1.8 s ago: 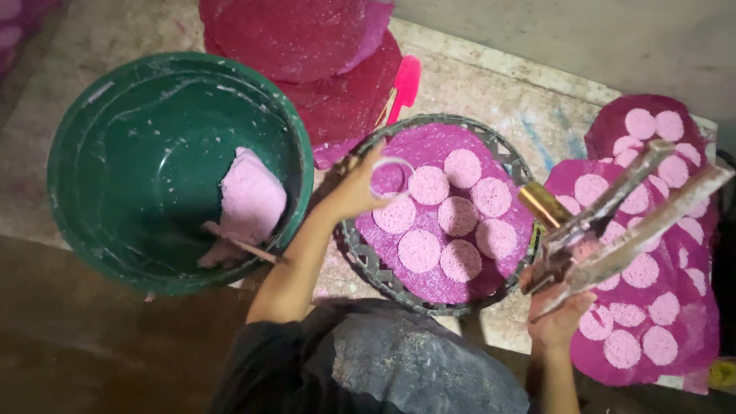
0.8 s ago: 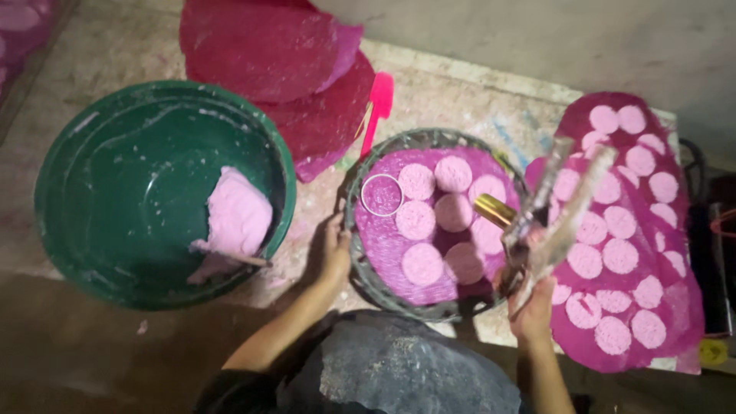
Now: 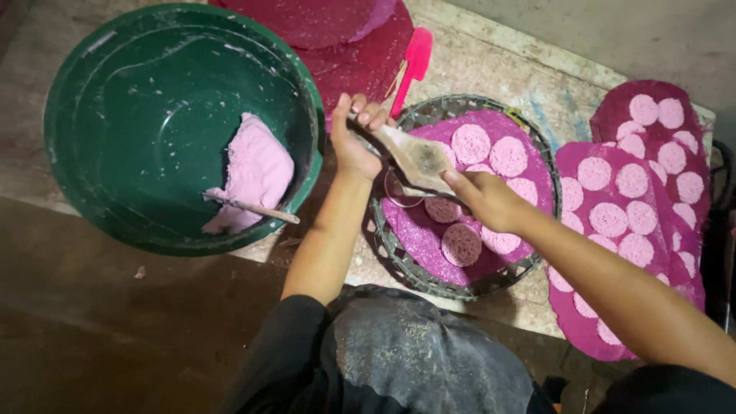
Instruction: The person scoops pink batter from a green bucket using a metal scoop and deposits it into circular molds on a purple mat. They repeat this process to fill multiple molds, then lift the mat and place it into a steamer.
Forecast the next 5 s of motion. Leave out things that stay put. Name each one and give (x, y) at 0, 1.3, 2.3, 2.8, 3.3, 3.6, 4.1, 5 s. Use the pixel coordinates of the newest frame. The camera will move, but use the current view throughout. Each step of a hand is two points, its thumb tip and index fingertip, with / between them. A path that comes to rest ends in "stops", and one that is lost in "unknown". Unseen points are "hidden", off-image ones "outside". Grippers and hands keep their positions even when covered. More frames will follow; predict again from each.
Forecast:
hand dough press with brass nozzle: (414, 161) (416, 156) (488, 150) (525, 192) (536, 203) (535, 200) (477, 118) (537, 157)
white ring mold: (404, 189) (404, 189) (404, 189) (423, 188) (416, 186) (415, 183) (357, 228) (415, 237)
left hand: (342, 97)/(354, 114) (366, 82)/(371, 104) (390, 198)/(398, 175) (420, 207)/(431, 191) (407, 212)/(404, 157) (408, 209)/(403, 158) (357, 255)/(338, 201) (410, 266)/(409, 209)
right hand: (450, 175)/(457, 202) (453, 170)/(460, 189) (507, 186)/(481, 204) (538, 232)/(499, 234) (547, 244)/(505, 247) (545, 243)/(504, 246) (465, 170)/(462, 170) (504, 217)/(517, 207)

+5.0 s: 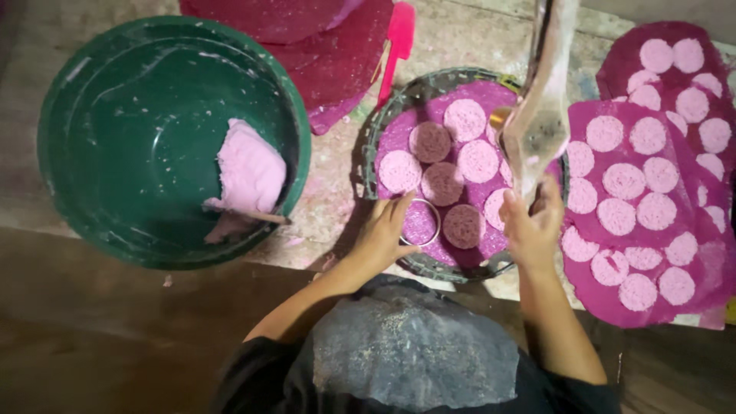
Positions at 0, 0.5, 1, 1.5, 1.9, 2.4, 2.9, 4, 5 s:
hand dough press with brass nozzle: (535, 124) (450, 233) (316, 346) (127, 266) (130, 195) (106, 196) (85, 185) (78, 124) (94, 136)
white ring mold: (416, 222) (407, 224) (395, 227) (382, 231) stops
wooden-handled dough knife: (250, 213) (250, 213) (250, 213) (235, 205) (224, 200) (181, 110) (161, 107) (185, 120) (46, 127)
left hand: (418, 251)/(410, 194) (425, 253)/(421, 210) (317, 314)/(334, 294) (106, 295)/(123, 260) (148, 233)/(155, 217) (131, 232)/(135, 214) (118, 219)/(125, 205) (100, 138)/outside (114, 145)/(46, 111)
right hand: (506, 192)/(519, 179) (486, 265)/(475, 230) (354, 351)/(340, 313) (246, 189)/(229, 181) (259, 207)/(233, 185) (242, 123)/(232, 115) (232, 110)/(191, 89) (230, 145)/(220, 130) (176, 161)/(95, 125)

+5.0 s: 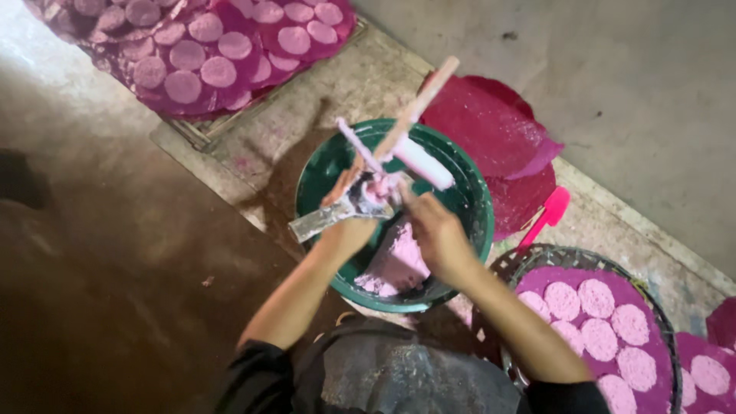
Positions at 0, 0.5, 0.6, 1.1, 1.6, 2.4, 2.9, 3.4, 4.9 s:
hand dough press with brass nozzle: (370, 182) (361, 174) (356, 168) (369, 190) (341, 224) (344, 222) (379, 226) (365, 225) (384, 196)
wooden-handled dough knife: (385, 173) (407, 193) (390, 205) (407, 216) (410, 252) (384, 271) (422, 237) (411, 239) (411, 274)
left hand: (376, 193)/(357, 153) (372, 188)/(351, 147) (365, 185)/(337, 139) (363, 189)/(356, 147) (355, 222)/(339, 201) (358, 223)/(338, 199) (371, 239)/(359, 192) (367, 244)/(368, 200) (390, 234)/(393, 223)
right hand: (427, 230)/(408, 185) (433, 241)/(428, 210) (423, 252)/(416, 222) (434, 244)/(420, 214) (436, 263)/(428, 256) (406, 290)/(402, 277) (449, 247)/(438, 238) (469, 269)/(458, 256) (456, 266)/(454, 224)

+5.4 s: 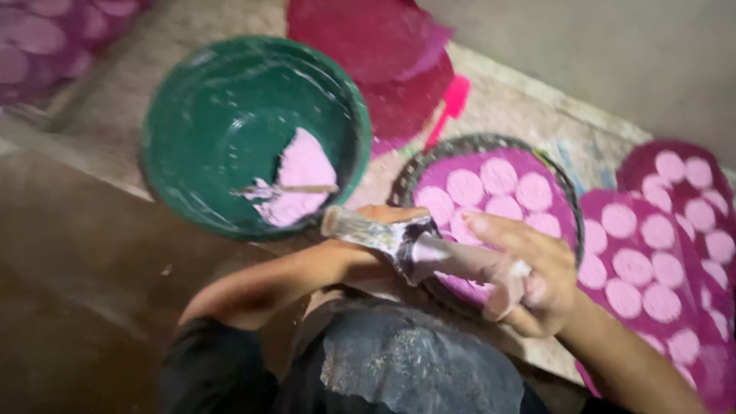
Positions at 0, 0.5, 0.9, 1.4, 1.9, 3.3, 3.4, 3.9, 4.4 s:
hand dough press with brass nozzle: (425, 251) (502, 253) (494, 261) (463, 252) (463, 236) (479, 93) (431, 74) (358, 111) (358, 111)
left hand: (418, 276)/(430, 240) (509, 268)/(516, 240) (406, 192)/(437, 189) (381, 194)/(396, 201) (387, 174)/(403, 185) (352, 245)/(358, 231) (359, 266)/(362, 253) (404, 284)/(407, 233) (441, 284)/(430, 229)
right hand: (500, 282)/(511, 243) (584, 288)/(519, 264) (543, 269)/(523, 306) (503, 265)/(503, 294) (499, 255)/(493, 258) (480, 126)/(489, 115) (424, 115)/(452, 100) (414, 123)/(432, 100) (619, 295)/(628, 289)

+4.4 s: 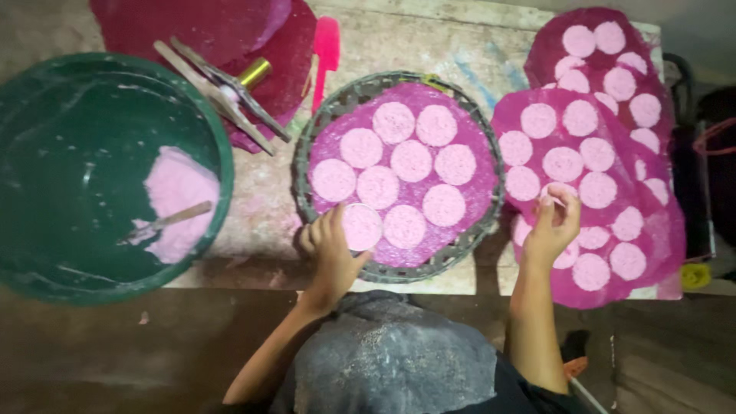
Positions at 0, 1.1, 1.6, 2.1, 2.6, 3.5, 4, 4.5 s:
white ring mold: (359, 227) (290, 239) hidden hidden hidden hidden hidden hidden
left hand: (373, 251)/(340, 203) (308, 251)/(309, 238) (568, 274)/(560, 249) (505, 210)/(497, 203) outside outside (678, 145)/(677, 140) (728, 65)/(724, 70)
right hand: (546, 198)/(553, 190) outside outside outside outside outside outside outside

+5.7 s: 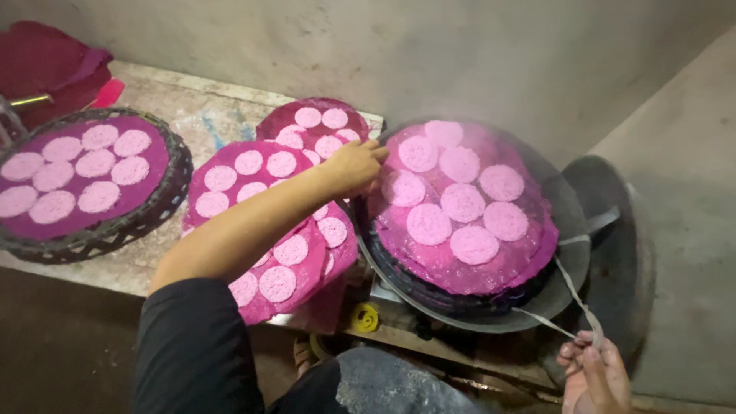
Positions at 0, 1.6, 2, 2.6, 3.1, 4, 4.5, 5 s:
steamer tray with string handles and pink mat: (462, 213) hidden (147, 248) outside outside outside outside outside

